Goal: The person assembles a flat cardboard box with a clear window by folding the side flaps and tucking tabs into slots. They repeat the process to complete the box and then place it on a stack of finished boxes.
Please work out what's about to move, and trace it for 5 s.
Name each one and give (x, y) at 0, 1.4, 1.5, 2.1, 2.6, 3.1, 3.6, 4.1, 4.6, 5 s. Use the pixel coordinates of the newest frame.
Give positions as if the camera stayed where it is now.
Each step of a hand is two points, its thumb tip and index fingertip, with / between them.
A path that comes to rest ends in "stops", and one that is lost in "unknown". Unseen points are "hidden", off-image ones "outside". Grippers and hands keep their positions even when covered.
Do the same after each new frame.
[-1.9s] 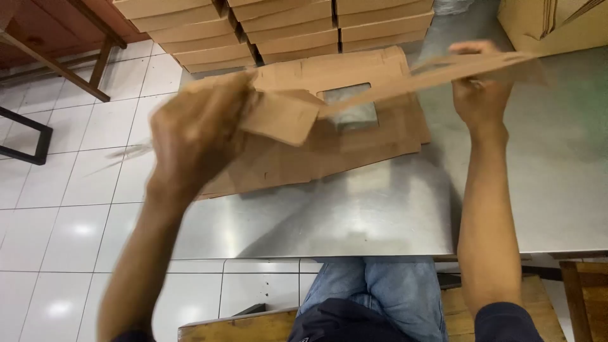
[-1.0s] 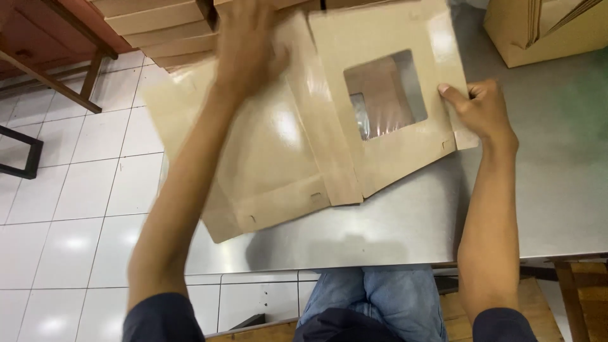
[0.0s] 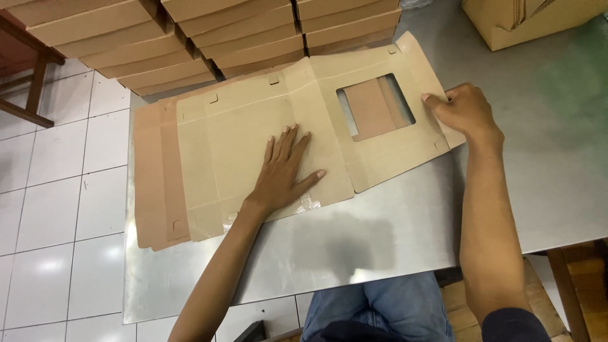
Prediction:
cardboard box with clear window: (304, 133) (329, 181) (332, 175) (266, 166) (250, 141) (251, 136) (251, 135) (232, 143) (227, 145) (225, 143)
left hand: (322, 171)/(309, 133) (335, 218)/(317, 177) (345, 228)/(324, 182) (347, 212)/(333, 163) (325, 157)/(302, 122) (339, 205)/(331, 148) (334, 198)/(329, 153) (328, 169)/(330, 149) (310, 149)/(308, 150) (310, 154)/(314, 147)
right hand: (427, 98)/(462, 106) (371, 13)/(344, 13) (305, 20)/(267, 26) (180, 199)/(145, 199) (337, 149)/(327, 137) (370, 198)/(345, 131) (363, 147)/(358, 148) (321, 161)/(320, 157) (333, 174)/(321, 161) (325, 170)/(322, 172)

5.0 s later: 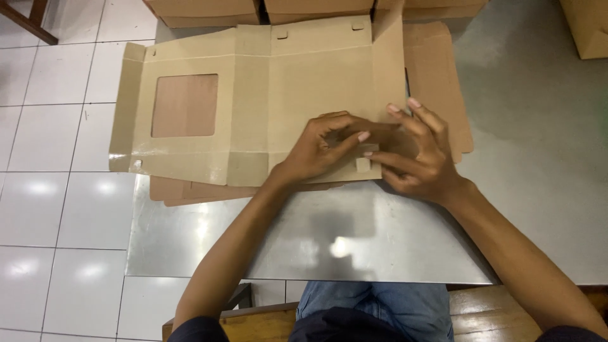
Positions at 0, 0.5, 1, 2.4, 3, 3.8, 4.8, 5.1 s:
cardboard box with clear window: (271, 105) (279, 106) (281, 112) (269, 113) (261, 116) (261, 118) (322, 115) (321, 117)
left hand: (370, 137)/(377, 130) (360, 137)/(370, 128) (367, 145)/(385, 135) (359, 155)/(375, 148) (362, 158)/(365, 157) (358, 155)/(365, 148) (324, 196)/(338, 147) (329, 224)/(348, 145)
right hand: (374, 156)/(371, 159) (382, 160)/(381, 174) (390, 145)/(390, 161) (380, 145)/(381, 155) (370, 163)/(372, 158) (362, 161)/(367, 160) (455, 116)/(466, 116) (459, 124)/(470, 124)

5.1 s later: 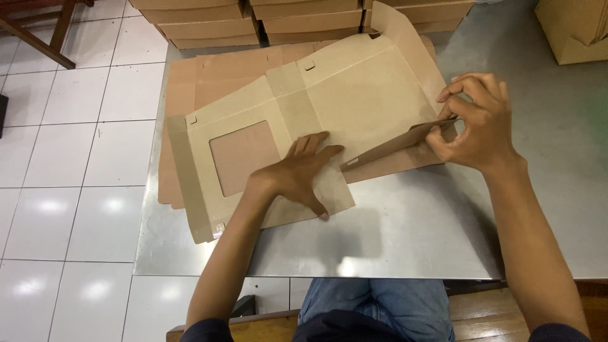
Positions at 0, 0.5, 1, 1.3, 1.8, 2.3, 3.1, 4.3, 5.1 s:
cardboard box with clear window: (315, 123) (321, 123) (330, 122) (330, 120) (348, 103) (349, 107) (342, 114) stops
left hand: (324, 222)/(342, 149) (313, 225)/(337, 149) (319, 219)/(342, 145) (316, 224)/(344, 147) (312, 172)/(331, 144) (327, 131)/(332, 122) (352, 152)/(355, 145) (356, 158)/(359, 151) (354, 153)/(357, 144)
right hand: (442, 127)/(452, 126) (432, 155)/(440, 163) (391, 175)/(398, 169) (359, 177)/(356, 166) (384, 140)/(387, 141) (375, 152)/(379, 151) (363, 166)/(369, 177) (359, 166)/(366, 176) (370, 159)/(374, 172)

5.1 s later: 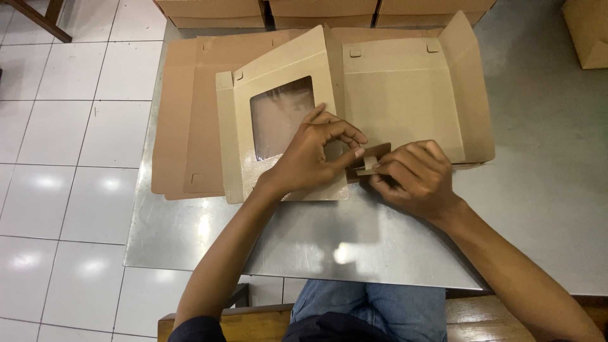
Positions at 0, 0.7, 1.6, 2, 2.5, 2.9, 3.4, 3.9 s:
cardboard box with clear window: (350, 112) (354, 114) (346, 120) (329, 135) (320, 136) stops
left hand: (361, 154)/(364, 144) (363, 159)/(368, 150) (354, 168)/(349, 170) (334, 194)/(333, 199) (337, 195)/(332, 199) (342, 194)/(338, 197) stops
right hand: (377, 161)/(380, 175) (373, 167)/(378, 184) (362, 172)/(363, 169) (345, 202)/(347, 198) (345, 202)/(345, 200) (350, 202)/(347, 203) (349, 210)/(350, 208) (348, 204)/(347, 207)

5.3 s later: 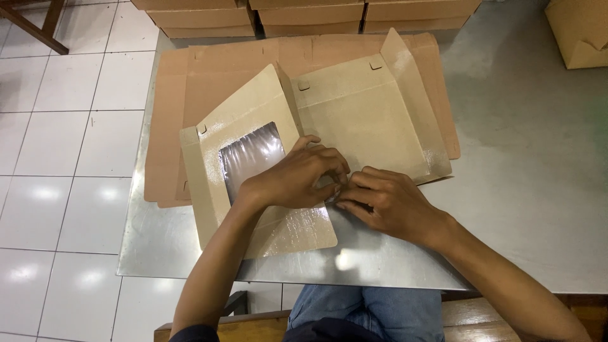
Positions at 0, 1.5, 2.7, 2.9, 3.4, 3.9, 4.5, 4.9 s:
cardboard box with clear window: (312, 143) (306, 176) (427, 144) (408, 149) (418, 133) (419, 117) stops
left hand: (339, 190)/(339, 187) (314, 238)/(320, 234) (302, 95)/(344, 86) (301, 85)/(368, 62) (303, 179)/(324, 161) (315, 184)/(317, 173) (308, 154)/(303, 151) (300, 149)/(314, 134)
right hand: (340, 201)/(343, 201) (429, 161)/(436, 165) (291, 217)/(310, 225) (281, 163)/(295, 177) (319, 113)/(320, 125) (348, 163)/(341, 158) (339, 200)/(336, 167) (342, 181)/(337, 180)

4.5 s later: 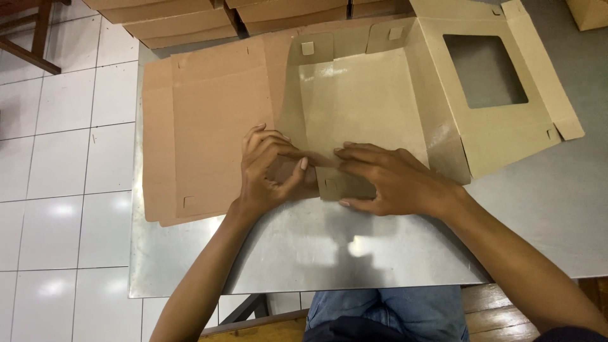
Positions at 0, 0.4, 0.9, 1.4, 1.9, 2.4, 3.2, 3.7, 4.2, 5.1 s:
cardboard box with clear window: (423, 109) (423, 105) (412, 105) (411, 102) (411, 109) (407, 108) stops
left hand: (308, 159)/(302, 156) (298, 155)/(311, 138) (299, 148)/(297, 138) (311, 165)/(322, 157) (321, 176)/(323, 173) (317, 176)/(321, 173) (315, 169)/(318, 163) (322, 177)/(326, 174) (325, 185)/(329, 177) (326, 187)/(326, 178)
right hand: (345, 204)/(338, 168) (347, 183)/(341, 183) (337, 187)/(334, 191) (333, 183)/(335, 191) (338, 197)/(338, 202) (336, 187)/(339, 198) (331, 189)/(343, 202) (329, 199)/(343, 208) (336, 186)/(349, 204) (339, 181)/(349, 198)

